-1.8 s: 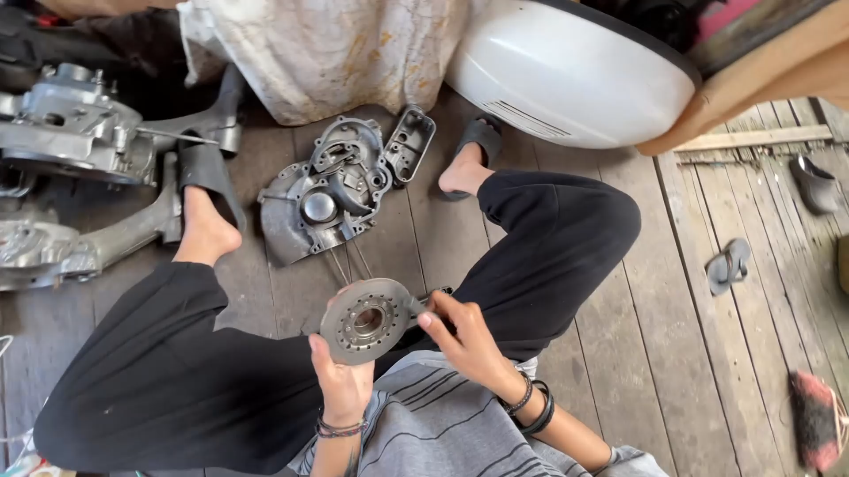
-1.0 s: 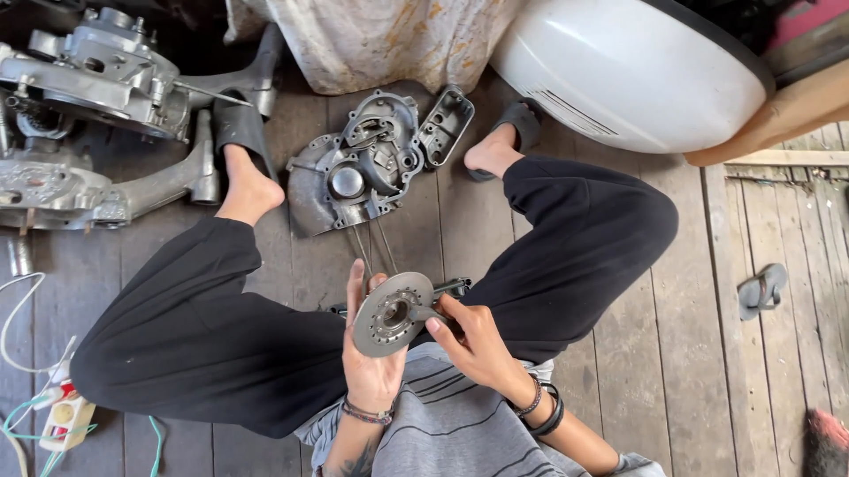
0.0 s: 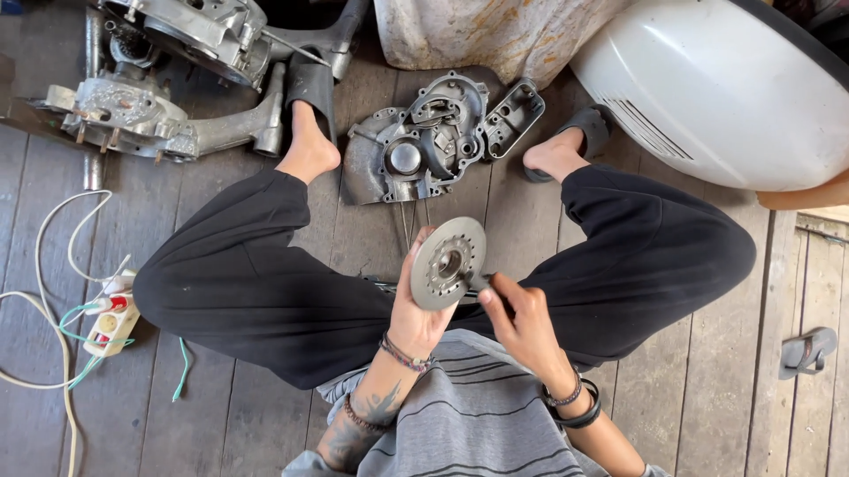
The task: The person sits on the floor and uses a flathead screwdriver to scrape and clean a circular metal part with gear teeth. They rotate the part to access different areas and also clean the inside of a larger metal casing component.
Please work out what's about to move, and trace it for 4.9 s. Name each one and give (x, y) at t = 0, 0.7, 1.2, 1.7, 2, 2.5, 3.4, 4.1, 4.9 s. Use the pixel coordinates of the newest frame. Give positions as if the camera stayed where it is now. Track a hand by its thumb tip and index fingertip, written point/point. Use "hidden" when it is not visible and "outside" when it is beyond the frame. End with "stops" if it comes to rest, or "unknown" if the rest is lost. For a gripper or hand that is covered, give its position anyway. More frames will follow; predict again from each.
round metal clutch plate with gear: (448, 264) (458, 256) (461, 254) (468, 265) (469, 270) (474, 272) (459, 275) (452, 275) (464, 287)
flat dark metal scraping tool: (492, 290) (480, 302) (482, 320) (492, 316) (494, 320) (503, 307) (500, 290) (510, 255) (555, 238)
left hand: (418, 244)/(436, 222) (431, 234)/(441, 235) (445, 226)/(442, 243) (461, 243)/(454, 257) (458, 245)/(452, 258) (463, 249)/(454, 260) (449, 238)/(435, 265) (434, 241)/(435, 249) (445, 264)/(477, 256)
right hand: (487, 287)/(496, 312) (467, 297)/(476, 309) (466, 316)/(476, 315) (474, 306)/(493, 319) (473, 309)/(491, 326) (477, 296)/(500, 306) (481, 280)/(495, 292) (494, 256)/(497, 255) (504, 258)/(531, 234)

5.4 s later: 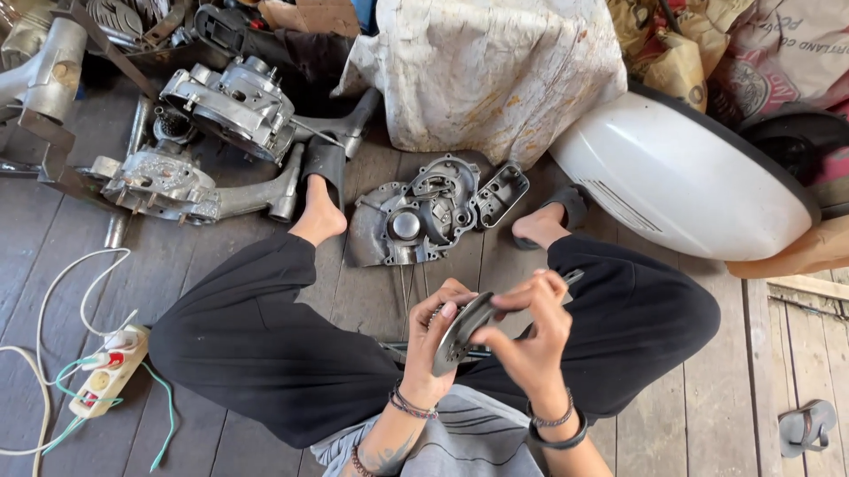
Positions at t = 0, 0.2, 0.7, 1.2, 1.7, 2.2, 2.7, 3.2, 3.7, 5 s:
round metal clutch plate with gear: (459, 331) (459, 332) (459, 335) (460, 334) (461, 329) (455, 330) (458, 301) (434, 305) (442, 318) (461, 341)
flat dark metal scraping tool: (520, 301) (515, 305) (522, 298) (526, 293) (527, 293) (501, 312) (501, 300) (508, 308) (519, 305) (552, 284)
left hand: (455, 304)/(480, 305) (462, 309)/(479, 311) (466, 313)/(481, 313) (463, 311)/(478, 312) (467, 306)/(485, 307) (458, 303)/(474, 305) (442, 273)/(455, 290) (398, 267)/(410, 291) (407, 279)/(421, 303) (448, 307)/(461, 333)
right hand: (465, 331)/(496, 308) (458, 356)/(485, 319) (466, 353)/(493, 311) (473, 335)/(500, 298) (471, 338)/(498, 304) (438, 385)/(461, 345) (445, 350)/(472, 314) (449, 352)/(477, 315) (460, 347)/(489, 312) (506, 327)/(535, 289)

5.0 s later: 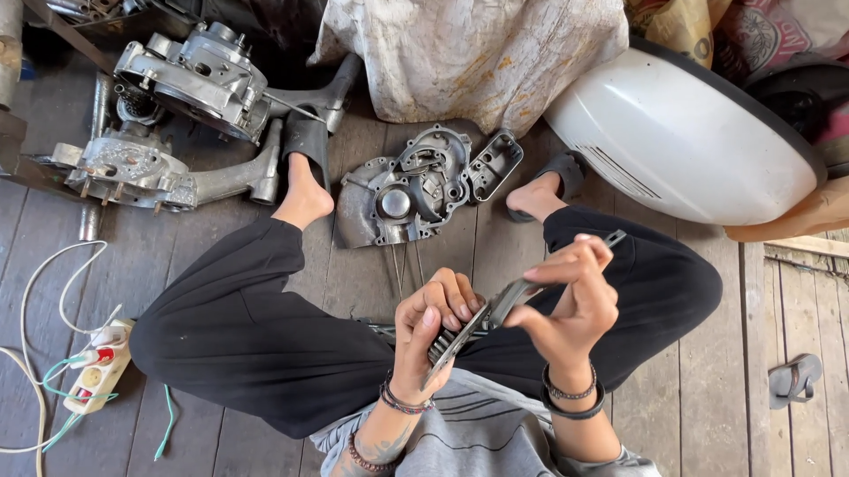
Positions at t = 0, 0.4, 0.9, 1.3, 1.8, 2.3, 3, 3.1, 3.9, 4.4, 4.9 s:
round metal clutch plate with gear: (454, 343) (453, 342) (452, 345) (454, 345) (459, 351) (465, 351) (458, 341) (455, 337) (460, 309) (457, 309) (453, 306)
flat dark metal scraping tool: (550, 276) (530, 293) (528, 286) (503, 303) (495, 296) (513, 313) (500, 309) (504, 302) (518, 275) (538, 250) (534, 246)
left hand: (437, 308)/(453, 333) (438, 311)/(453, 334) (430, 319)/(448, 338) (430, 320)/(447, 339) (438, 341)/(456, 352) (447, 338)/(465, 352) (435, 317)/(451, 336) (431, 314)/(448, 333) (461, 279)/(458, 296) (462, 276)/(454, 297) (459, 274)/(452, 289)
right hand: (502, 325)/(532, 280) (478, 353)/(510, 310) (494, 329)/(514, 291) (494, 342)/(492, 304) (500, 300)/(487, 288) (522, 331)/(508, 303) (497, 342)/(497, 303) (497, 329)/(496, 293) (453, 329)/(484, 288) (465, 313)/(490, 278) (458, 307)/(483, 273)

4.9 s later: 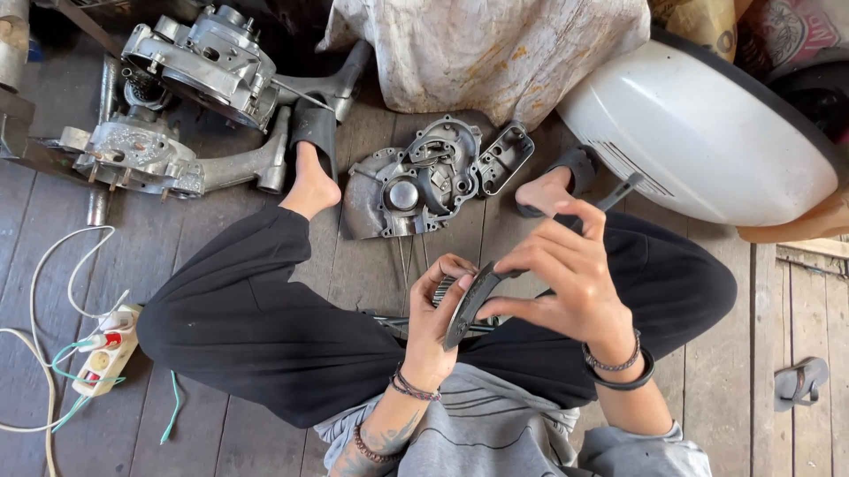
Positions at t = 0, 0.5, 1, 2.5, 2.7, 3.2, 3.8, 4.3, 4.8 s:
round metal clutch plate with gear: (463, 303) (460, 298) (465, 296) (474, 301) (477, 301) (483, 305) (485, 306) (476, 303) (495, 306)
flat dark metal scraping tool: (549, 245) (542, 268) (559, 258) (592, 280) (566, 304) (567, 304) (596, 291) (598, 270) (584, 344)
left hand: (470, 271)/(462, 285) (468, 271)/(456, 282) (461, 262)/(457, 262) (482, 273)/(472, 276) (481, 274)/(475, 276) (487, 278)/(480, 277) (490, 278)/(483, 277) (478, 271)/(471, 274) (501, 324)/(481, 277)
right hand: (469, 305)/(496, 271) (468, 329)/(494, 289) (522, 338)/(529, 278) (528, 302)/(543, 320) (499, 347)/(511, 345) (505, 351)/(510, 347) (533, 322)/(536, 323) (658, 269)/(554, 240) (532, 338)/(535, 292)

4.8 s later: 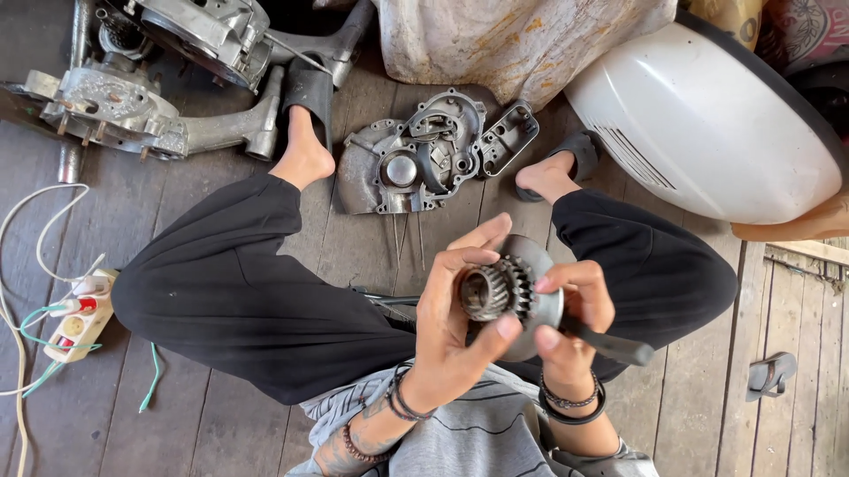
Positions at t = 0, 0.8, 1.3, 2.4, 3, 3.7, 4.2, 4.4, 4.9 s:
round metal clutch plate with gear: (507, 295) (488, 297) (493, 301) (494, 342) (502, 355) (506, 354) (515, 354) stops
flat dark metal scraping tool: (594, 339) (585, 262) (592, 296) (604, 262) (615, 304) (607, 313) (622, 311) (627, 284) (639, 305)
left hand: (519, 316)/(497, 264) (502, 303)/(500, 227) (503, 310)/(500, 241) (496, 359)/(520, 291) (507, 378)/(528, 302) (517, 379)/(532, 297) (523, 380)/(538, 293) (524, 386)/(537, 296) (527, 378)/(536, 293)
right hand: (542, 330)/(545, 281) (570, 282)/(561, 257) (537, 375)/(553, 322) (570, 311)/(573, 293) (605, 325)/(608, 333) (584, 353)/(587, 354) (600, 341)/(604, 354) (591, 296)/(611, 323) (620, 326)/(618, 351)

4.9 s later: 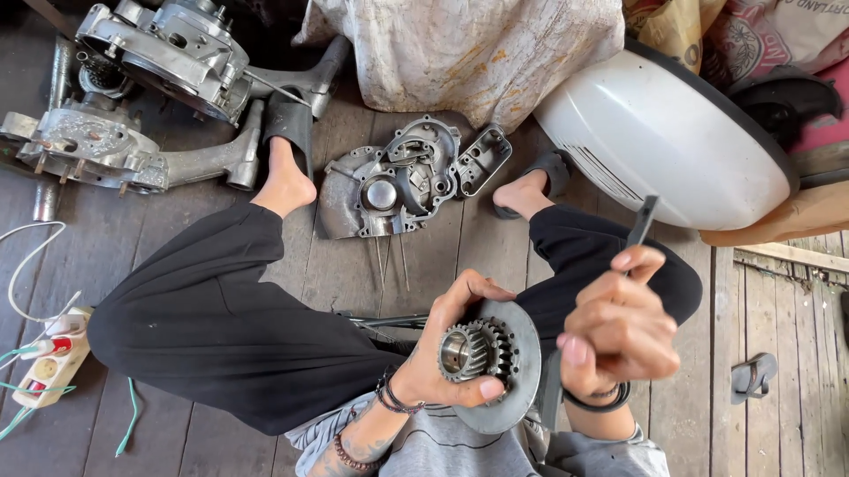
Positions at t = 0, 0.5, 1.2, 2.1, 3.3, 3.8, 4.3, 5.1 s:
round metal clutch plate with gear: (487, 362) (470, 359) (475, 368) (483, 361) (472, 369) stops
flat dark metal scraping tool: (597, 309) (585, 304) (566, 322) (597, 295) (583, 309) (581, 314) (581, 305) (585, 305)
left hand: (496, 384)/(505, 304) (476, 383)/(489, 295) (487, 394)/(489, 308) (485, 381)/(498, 306) (475, 391)/(494, 309) stops
right hand: (579, 329)/(583, 354) (570, 309)/(577, 334) (544, 321)/(570, 350) (579, 276)/(607, 324) (556, 322)/(580, 354) (549, 333)/(575, 359) (554, 317)/(575, 349) (561, 312)/(590, 346)

